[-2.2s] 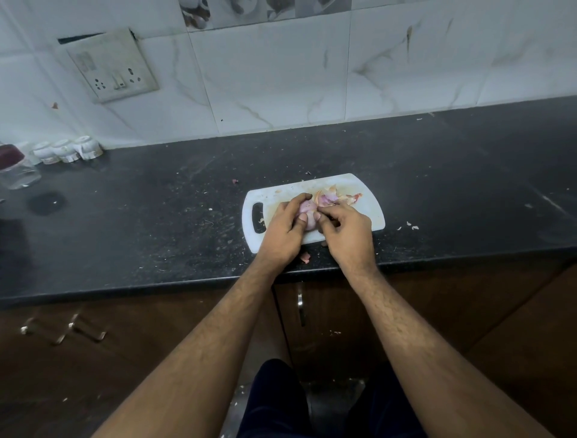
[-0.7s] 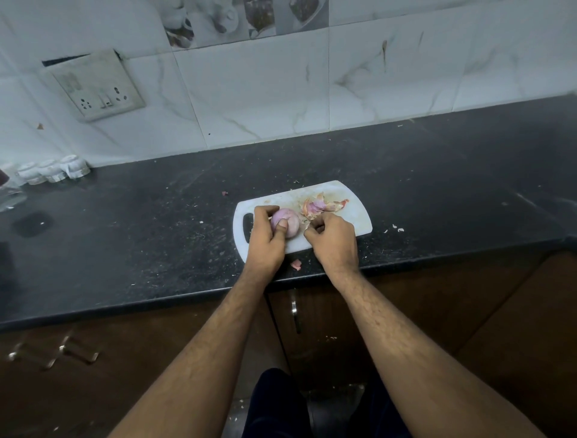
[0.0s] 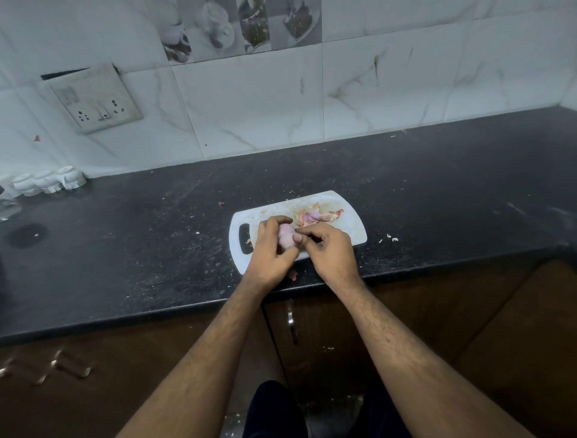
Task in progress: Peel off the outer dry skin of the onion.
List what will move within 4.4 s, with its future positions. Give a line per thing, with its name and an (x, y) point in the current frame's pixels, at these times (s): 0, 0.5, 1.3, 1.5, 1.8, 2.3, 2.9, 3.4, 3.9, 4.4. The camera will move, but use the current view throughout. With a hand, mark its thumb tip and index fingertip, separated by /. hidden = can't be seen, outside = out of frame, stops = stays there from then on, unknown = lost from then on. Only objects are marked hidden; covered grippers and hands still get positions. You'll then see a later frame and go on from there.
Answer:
left hand: (297, 240)/(291, 222) (292, 247)/(288, 230) (296, 249)/(283, 231) (300, 249)/(286, 227) (302, 246)/(287, 230) (295, 248)/(279, 228) (299, 249)/(286, 228) (296, 248)/(285, 221) (301, 251)/(289, 226) (296, 252)/(291, 226)
right hand: (297, 235)/(296, 230) (301, 239)/(299, 234) (306, 232)/(306, 236) (307, 228)/(304, 230) (300, 233)/(305, 233) (316, 235)/(310, 222) (298, 234)/(297, 230) (306, 236)/(302, 233) (298, 237)/(292, 228) (301, 243)/(294, 236)

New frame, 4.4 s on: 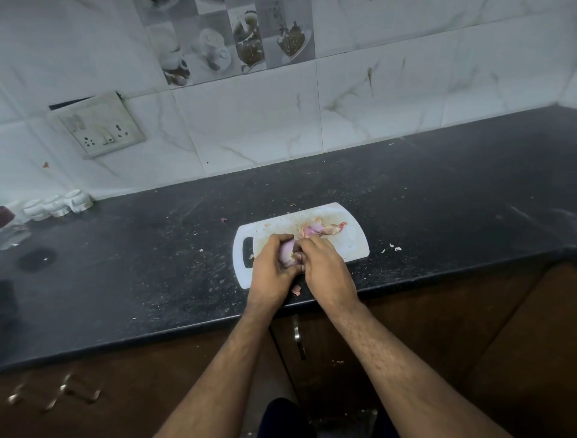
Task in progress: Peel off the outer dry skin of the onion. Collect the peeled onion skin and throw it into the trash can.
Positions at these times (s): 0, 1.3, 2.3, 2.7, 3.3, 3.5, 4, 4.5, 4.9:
red onion: (288, 253) (287, 253) (278, 240) (269, 232) (269, 233) (269, 233) (267, 232) (267, 232) (261, 229)
pile of onion skins: (320, 228) (320, 228) (320, 228) (320, 228) (320, 228) (320, 228) (310, 235) (294, 244) (299, 244)
left hand: (299, 267)/(293, 241) (301, 264)/(285, 241) (283, 251)/(277, 231) (270, 251)/(268, 228) (287, 237)/(266, 222) (284, 249)/(266, 230) (278, 250)/(265, 245) (285, 251)/(262, 221) (268, 237)/(257, 221)
right hand: (303, 257)/(296, 251) (320, 246)/(312, 235) (305, 251)/(299, 244) (302, 249)/(297, 245) (303, 245)/(301, 243) (303, 246)/(301, 243) (324, 220)/(327, 208) (290, 241)/(283, 233) (294, 213)/(288, 215)

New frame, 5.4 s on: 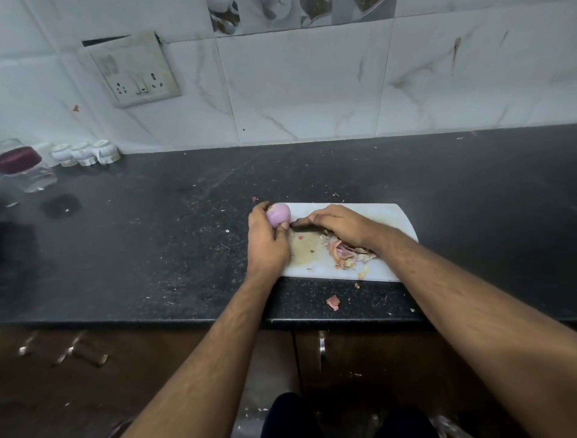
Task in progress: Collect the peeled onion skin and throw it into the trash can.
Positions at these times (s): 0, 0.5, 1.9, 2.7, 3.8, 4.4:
red onion: (279, 215) (276, 211) (295, 215) (299, 227) (314, 220) (316, 219)
pile of onion skins: (347, 251) (349, 250) (350, 256) (329, 264) (319, 273) (349, 276)
left hand: (282, 222)/(269, 203) (278, 214)/(263, 201) (298, 220)/(286, 205) (303, 232)/(289, 218) (322, 235)/(313, 209) (324, 219)/(314, 196)
right hand: (311, 218)/(295, 226) (311, 209)/(299, 221) (328, 233)/(312, 240) (354, 215)/(334, 231) (306, 279)/(302, 271) (331, 277)/(330, 272)

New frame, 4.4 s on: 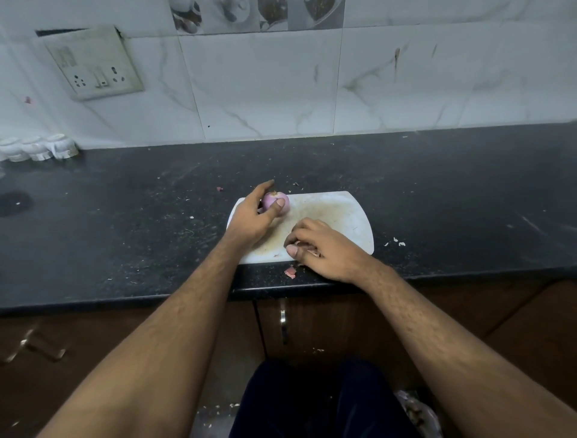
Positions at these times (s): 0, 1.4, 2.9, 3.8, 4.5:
pile of onion skins: (304, 248) (336, 212) (343, 214) (347, 214) (303, 278)
left hand: (282, 201)/(273, 182) (286, 264)/(281, 263) (321, 243)/(327, 236) (327, 284)/(340, 262) (268, 296)/(261, 288)
right hand: (287, 248)/(287, 247) (332, 219)/(327, 217) (354, 212)/(341, 213) (354, 213)/(340, 214) (314, 273)/(310, 268)

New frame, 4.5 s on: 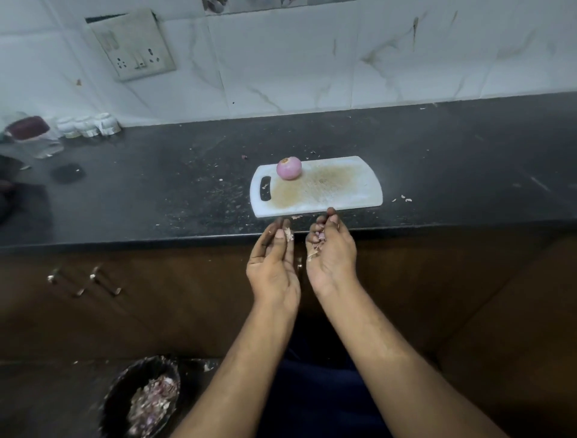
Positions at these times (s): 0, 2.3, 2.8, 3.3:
pile of onion skins: (318, 240) (150, 405) stops
right hand: (326, 219)/(322, 213) (161, 303)/(153, 313) unknown

